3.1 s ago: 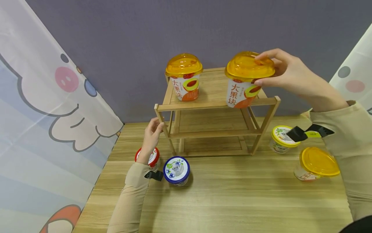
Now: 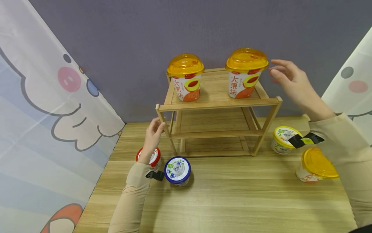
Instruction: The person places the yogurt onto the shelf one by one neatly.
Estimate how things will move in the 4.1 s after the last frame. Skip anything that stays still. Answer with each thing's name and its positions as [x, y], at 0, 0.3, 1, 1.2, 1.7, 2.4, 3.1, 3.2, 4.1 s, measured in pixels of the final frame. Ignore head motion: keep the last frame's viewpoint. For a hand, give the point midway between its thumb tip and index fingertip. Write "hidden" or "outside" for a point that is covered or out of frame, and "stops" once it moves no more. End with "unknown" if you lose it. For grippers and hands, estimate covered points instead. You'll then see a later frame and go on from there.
right hand: [276, 63] [280, 72] [289, 103] [289, 110] [292, 126] [303, 139] [313, 148] [313, 150] [312, 159]

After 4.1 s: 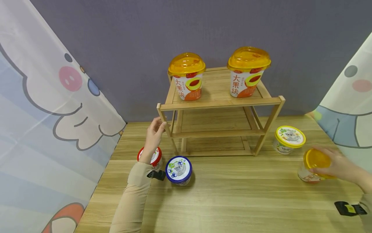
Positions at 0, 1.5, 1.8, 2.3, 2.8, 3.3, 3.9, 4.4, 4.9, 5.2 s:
right hand: [315, 159] [318, 156] [319, 152] [322, 162] [319, 165] [318, 164] [322, 165] [325, 169] stops

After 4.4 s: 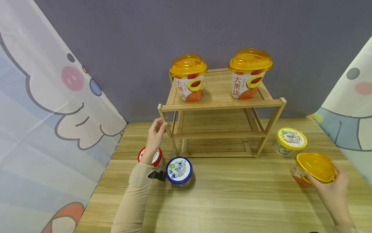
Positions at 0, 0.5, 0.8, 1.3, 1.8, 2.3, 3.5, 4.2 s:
peach yogurt cup with orange domed lid: [312, 169] [312, 169] [313, 169] [314, 166] [307, 161] [289, 154] [243, 138] [221, 133]
right hand: [326, 171] [324, 172] [325, 172] [325, 169] [318, 164] [297, 158] [249, 140] [225, 132]

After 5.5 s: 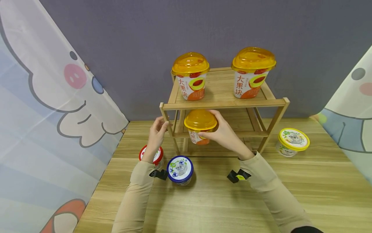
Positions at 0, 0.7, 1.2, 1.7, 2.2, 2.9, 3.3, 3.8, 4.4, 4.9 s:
peach yogurt cup with orange domed lid: [201, 126] [197, 121] [195, 120] stops
right hand: [202, 122] [197, 117] [196, 112] [196, 110] [194, 110] [194, 112] [199, 112] [207, 115] [218, 126] [233, 133]

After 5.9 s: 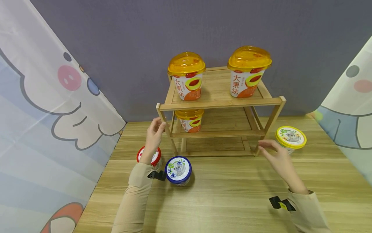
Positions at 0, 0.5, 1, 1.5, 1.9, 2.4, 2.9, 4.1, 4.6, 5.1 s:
right hand: [263, 147] [283, 151] [297, 150] [306, 147] [305, 144] [300, 142] [300, 142] [296, 142] [297, 143] [296, 140]

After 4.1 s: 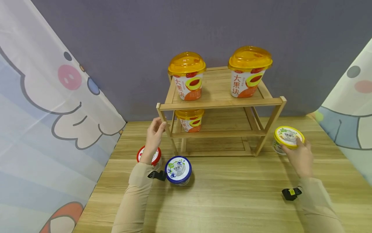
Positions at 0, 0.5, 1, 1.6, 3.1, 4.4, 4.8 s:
yogurt tub with yellow-rimmed white lid: [288, 140] [288, 140] [287, 140] [287, 140] [296, 139] [295, 142] [280, 140]
right hand: [296, 143] [297, 143] [296, 140] [292, 139] [302, 138] [302, 142] [287, 139]

